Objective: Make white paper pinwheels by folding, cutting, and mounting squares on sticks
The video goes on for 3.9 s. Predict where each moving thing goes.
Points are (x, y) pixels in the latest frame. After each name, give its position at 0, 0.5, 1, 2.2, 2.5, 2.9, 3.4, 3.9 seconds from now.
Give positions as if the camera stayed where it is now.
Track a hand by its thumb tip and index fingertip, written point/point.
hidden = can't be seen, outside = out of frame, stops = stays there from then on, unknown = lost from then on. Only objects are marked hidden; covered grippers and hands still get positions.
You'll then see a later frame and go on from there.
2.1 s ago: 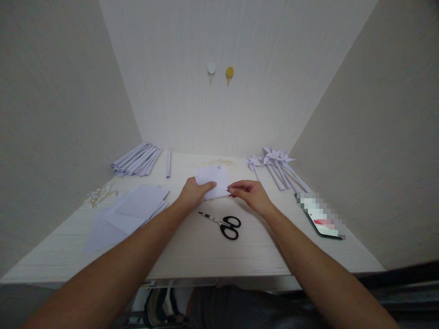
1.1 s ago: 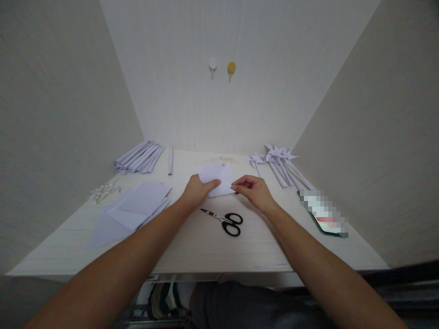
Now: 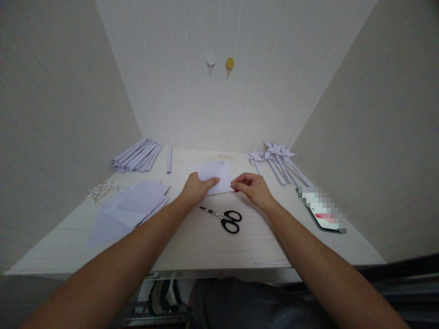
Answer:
white paper square: (215, 177) (215, 177) (216, 177) (216, 178) (216, 177) (215, 178) (210, 175) (204, 176)
left hand: (220, 179)/(216, 174) (220, 179)/(216, 174) (221, 179)/(217, 174) (221, 182)/(219, 178) (220, 182)/(217, 180) (218, 180)/(215, 178) (214, 178)/(211, 178) (208, 180)/(202, 175)
right hand: (231, 185)/(233, 185) (231, 185)/(233, 183) (231, 184)/(237, 182) (231, 186)/(238, 182) (230, 186)/(236, 182) (227, 186)/(234, 182) (230, 207)/(233, 206) (225, 223)/(235, 220)

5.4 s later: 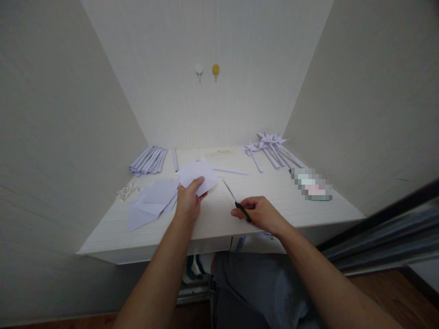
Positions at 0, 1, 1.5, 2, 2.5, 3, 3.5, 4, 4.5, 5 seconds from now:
white paper square: (199, 176) (201, 178) (200, 178) (201, 178) (200, 177) (200, 178) (219, 190) (229, 206) (229, 197) (223, 193)
black-handled scissors: (236, 202) (235, 203) (236, 204) (235, 203) (236, 204) (237, 204) (255, 186) (258, 186) (258, 186) (252, 188)
left hand: (205, 178)/(200, 174) (207, 179)/(203, 172) (208, 179)/(203, 172) (208, 179)/(204, 174) (208, 179)/(204, 173) (208, 179)/(204, 175) (221, 193)/(218, 188) (228, 210)/(227, 203) (226, 193)/(225, 191) (228, 193)/(225, 190)
right hand: (228, 214)/(238, 216) (227, 214)/(239, 216) (227, 214)/(239, 217) (227, 214)/(240, 217) (227, 214)/(239, 217) (227, 214)/(243, 216) (242, 193)/(246, 197) (242, 198)/(249, 197) (245, 196)/(252, 195) (238, 198)/(247, 199)

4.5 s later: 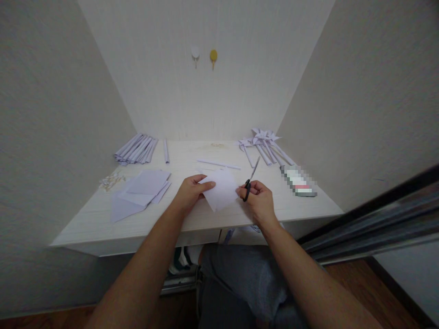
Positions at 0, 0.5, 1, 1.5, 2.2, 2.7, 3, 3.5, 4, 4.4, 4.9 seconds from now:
white paper square: (220, 189) (215, 185) (200, 173) (199, 172) (199, 172) (198, 173) (196, 172) (205, 177) (207, 181) (209, 182) (219, 194)
black-handled scissors: (250, 180) (244, 182) (235, 191) (232, 196) (232, 196) (233, 197) (235, 192) (247, 191) (248, 188) (248, 188) hidden
left hand: (218, 185)/(217, 184) (220, 185)/(217, 183) (205, 173)/(202, 168) (204, 173)/(200, 168) (205, 173)/(202, 167) (204, 173)/(201, 168) (203, 173)/(199, 168) (209, 178)/(207, 167) (211, 183)/(211, 173) (211, 185)/(212, 179) (218, 196)/(223, 191)
right hand: (236, 189)/(243, 189) (229, 191)/(238, 192) (228, 201)/(232, 204) (225, 206)/(231, 211) (225, 205)/(233, 211) (224, 205)/(237, 213) (227, 202)/(240, 200) (246, 198)/(255, 199) (249, 193)/(255, 195) (249, 193)/(255, 194) (236, 185)/(239, 176)

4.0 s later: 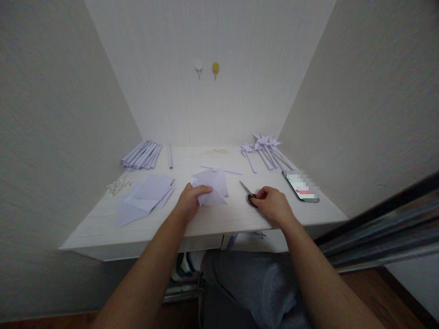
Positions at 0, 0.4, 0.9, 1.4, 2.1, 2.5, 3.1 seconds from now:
white paper square: (210, 186) (211, 188) (221, 200) (221, 202) (226, 206) (235, 210) (232, 224)
left hand: (213, 188)/(213, 179) (214, 191)/(215, 184) (220, 202)/(225, 197) (220, 204)/(224, 200) (225, 206)/(227, 204) (235, 210)/(239, 205) (217, 214)/(226, 208)
right hand: (251, 199)/(257, 201) (251, 198)/(257, 199) (238, 191)/(240, 182) (236, 195)/(237, 186) (240, 193)/(241, 186) (252, 186)/(254, 181) (259, 182)/(238, 195)

